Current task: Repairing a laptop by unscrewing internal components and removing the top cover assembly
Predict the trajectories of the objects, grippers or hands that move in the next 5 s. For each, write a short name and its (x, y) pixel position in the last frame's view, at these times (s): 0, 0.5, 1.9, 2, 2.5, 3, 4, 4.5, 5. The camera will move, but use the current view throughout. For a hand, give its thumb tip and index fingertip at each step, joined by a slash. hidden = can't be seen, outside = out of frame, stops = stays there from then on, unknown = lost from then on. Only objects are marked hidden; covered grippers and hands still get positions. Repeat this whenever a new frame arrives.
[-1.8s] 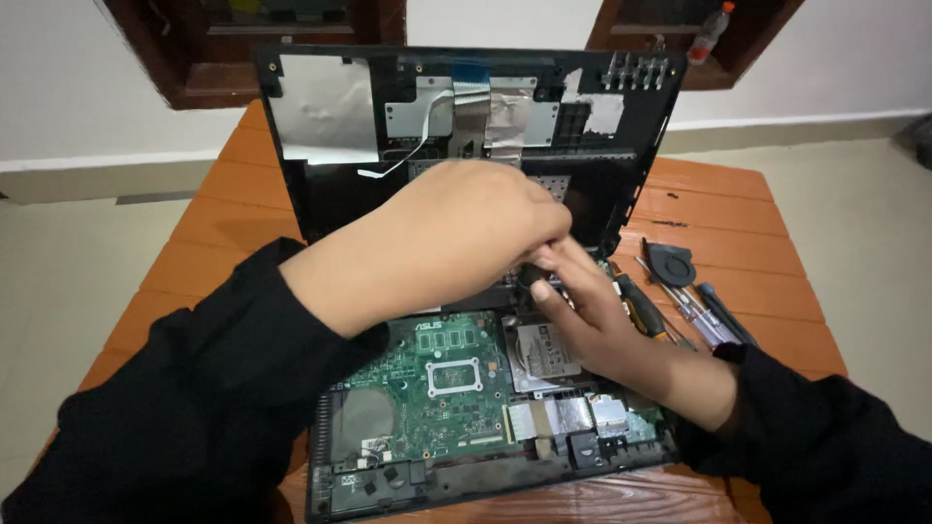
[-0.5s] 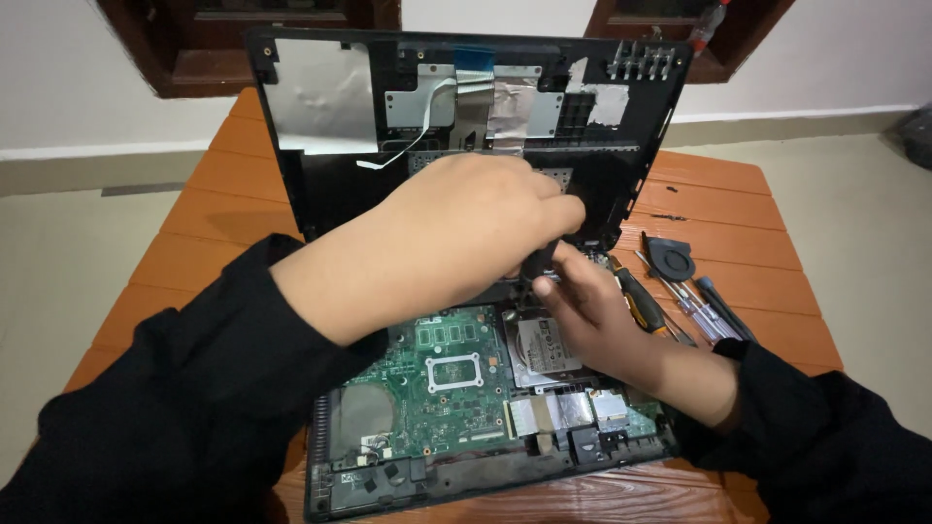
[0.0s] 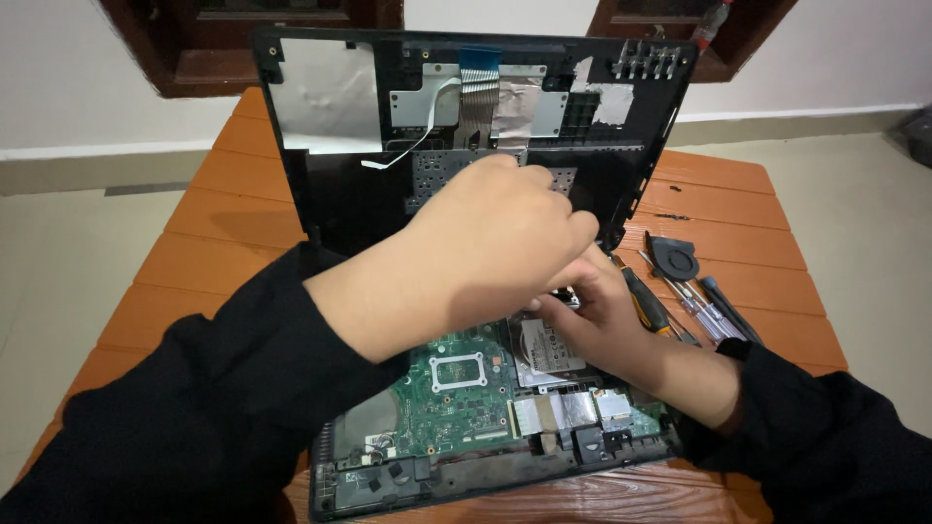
black-handled screwdriver: (545, 269) (547, 274) hidden hidden hidden (557, 271) (472, 258) (469, 260) (463, 258)
left hand: (582, 263)/(551, 242) (543, 259)/(548, 246) (540, 269)/(537, 248) (590, 276)/(537, 247) (573, 278)/(543, 256) (426, 314)/(421, 292) (420, 337)/(410, 327) (406, 337)/(396, 332) (378, 307)/(372, 302)
right hand: (527, 305)/(534, 291) (539, 289)/(519, 246) (526, 304)/(524, 294) (528, 303)/(523, 294) (537, 308)/(540, 308) (527, 290)/(526, 278) (451, 271)/(447, 262) (450, 273)/(445, 266) (441, 283)/(444, 269)

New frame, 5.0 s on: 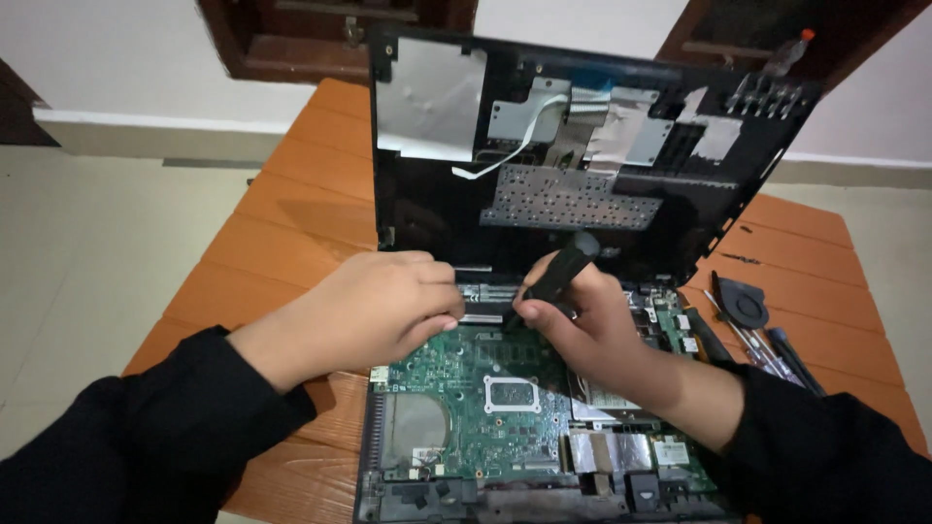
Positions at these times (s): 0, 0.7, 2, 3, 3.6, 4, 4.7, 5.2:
black-handled screwdriver: (549, 282) (545, 283) (549, 317) (521, 294) (522, 294) (523, 295) (527, 286) (529, 281)
left hand: (455, 321)/(446, 314) (438, 300)/(427, 296) (604, 270)/(572, 257) (553, 247)/(538, 236) (610, 278)/(539, 262) (544, 275)/(559, 255) (541, 271)/(567, 252) (551, 265)/(582, 243)
right hand: (524, 306)/(527, 291) (521, 306)/(524, 277) (532, 324)/(525, 300) (530, 309)/(539, 272) (517, 331)/(521, 311) (526, 312)/(506, 284) (538, 308)/(537, 271) (528, 314)/(511, 264)

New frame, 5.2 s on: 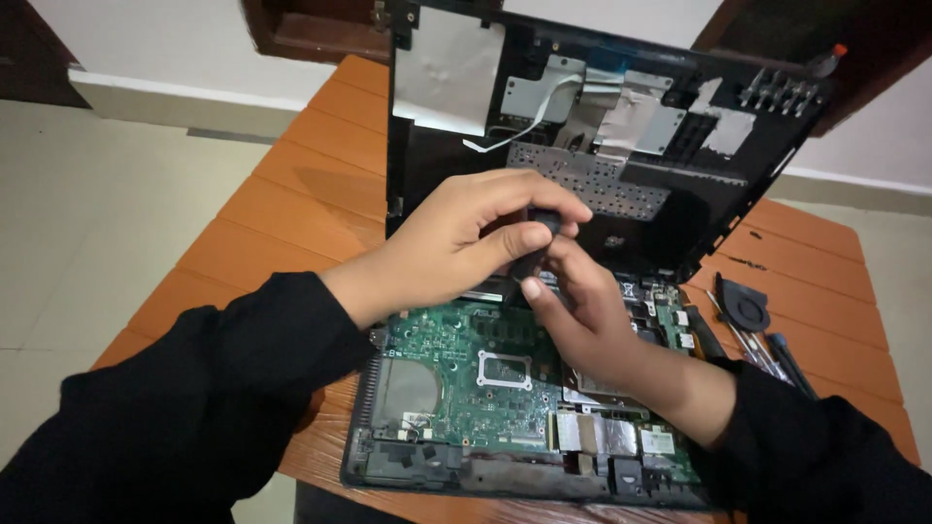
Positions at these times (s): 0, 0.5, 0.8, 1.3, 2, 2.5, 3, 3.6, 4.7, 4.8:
black-handled screwdriver: (530, 255) (538, 266) (554, 268) (660, 329) (653, 361) (643, 347) (648, 391) (653, 361) (733, 332) (741, 337)
left hand: (550, 234)/(584, 217) (530, 213)/(521, 205) (485, 295)/(478, 290) (487, 332)/(467, 313) (487, 345)/(470, 327) (488, 346)/(468, 327) (486, 346)/(467, 329) (489, 345)/(466, 328) (494, 342)/(475, 327) (493, 340)/(475, 325)
right hand: (528, 289)/(515, 240) (528, 297)/(519, 266) (548, 285)/(528, 259) (648, 331)/(659, 310) (629, 377)/(645, 350) (625, 346)/(634, 339) (622, 394)/(630, 388) (619, 359)/(617, 357) (701, 338)/(709, 332) (707, 341)/(709, 334)

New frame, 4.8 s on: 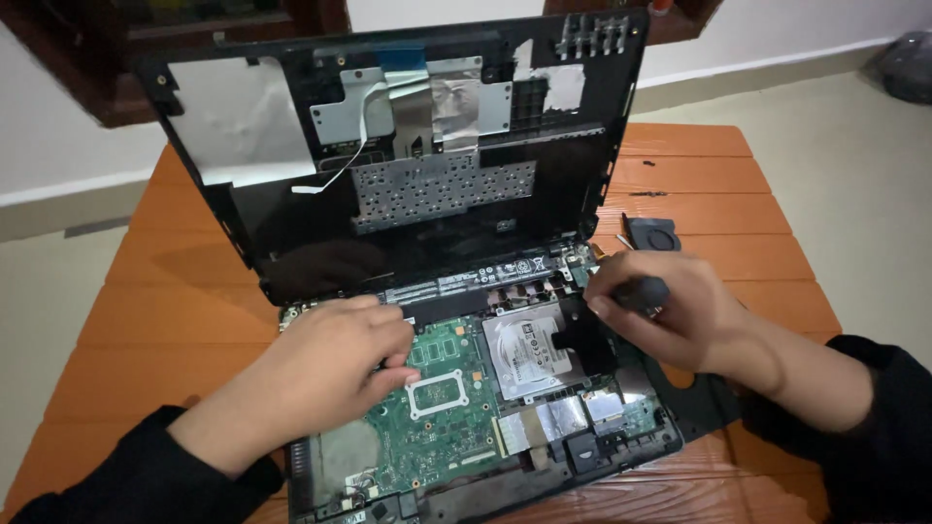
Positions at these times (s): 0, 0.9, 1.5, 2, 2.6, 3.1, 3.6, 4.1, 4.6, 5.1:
black-handled screwdriver: (626, 295) (671, 312) (679, 306) (679, 271) (664, 268) (668, 269) (671, 271) (680, 279) (622, 256) (626, 261)
right hand: (600, 309)/(598, 303) (638, 325)/(638, 318) (653, 310)/(651, 303) (669, 264)/(666, 261) (665, 244)/(654, 249) (668, 239)/(663, 257) (668, 252)/(664, 255) (674, 262)/(669, 269) (616, 233)/(604, 238) (621, 237)/(608, 242)

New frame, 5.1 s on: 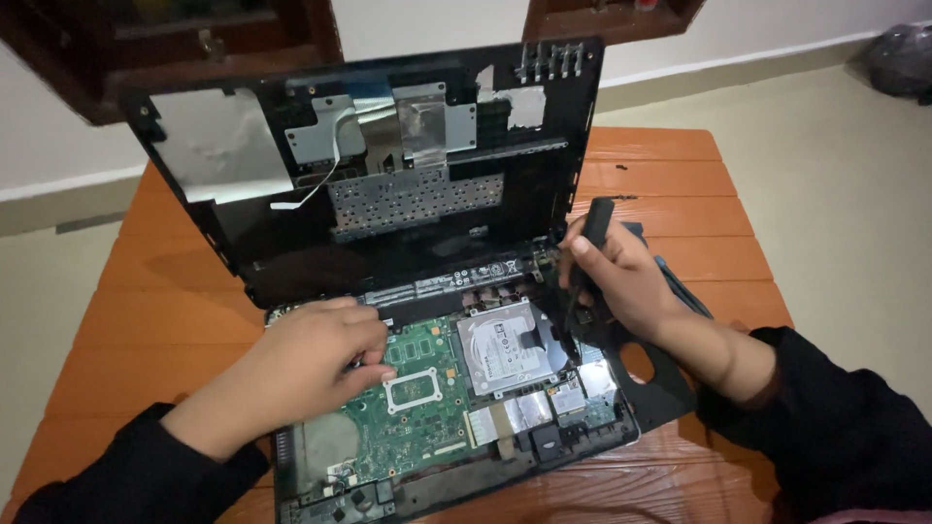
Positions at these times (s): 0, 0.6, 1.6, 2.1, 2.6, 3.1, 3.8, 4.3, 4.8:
black-handled screwdriver: (584, 259) (586, 256) (579, 265) (593, 265) (596, 262) (595, 265) (596, 257) (598, 260) (603, 268)
right hand: (579, 237)/(568, 241) (581, 235)/(574, 241) (579, 243)/(576, 249) (593, 253)/(588, 259) (606, 233)/(596, 240) (590, 256)/(586, 252) (599, 235)/(592, 244) (601, 238)/(593, 244) (601, 260)/(596, 261)

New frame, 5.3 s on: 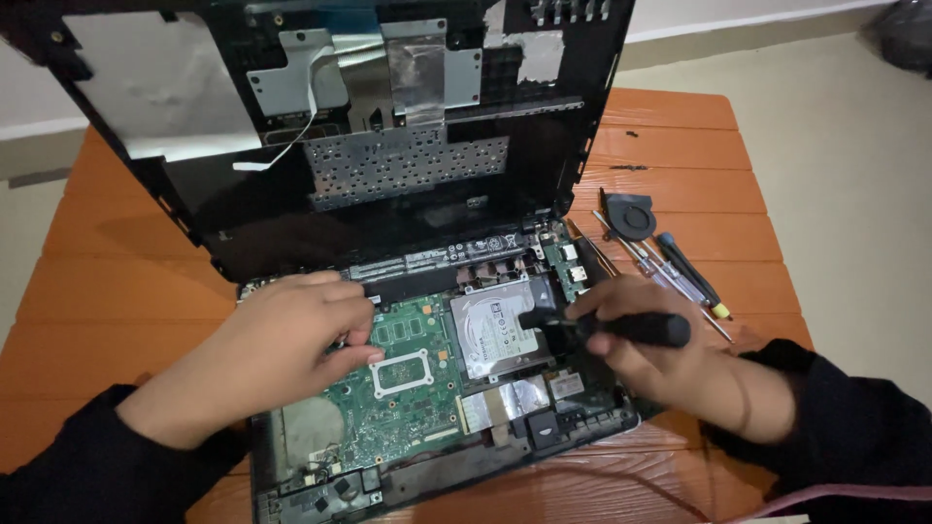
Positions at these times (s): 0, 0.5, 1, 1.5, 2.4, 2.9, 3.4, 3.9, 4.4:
black-handled screwdriver: (619, 327) (639, 311) (649, 285) (644, 252) (636, 255) (649, 279) (647, 343) (807, 255) (771, 185)
right hand: (587, 340)/(599, 316) (617, 324)/(621, 299) (636, 299)/(641, 276) (645, 246)/(641, 235) (637, 255)/(635, 247) (650, 285)/(645, 270) (622, 352)/(628, 325) (765, 251)/(765, 254) (753, 177)/(748, 184)

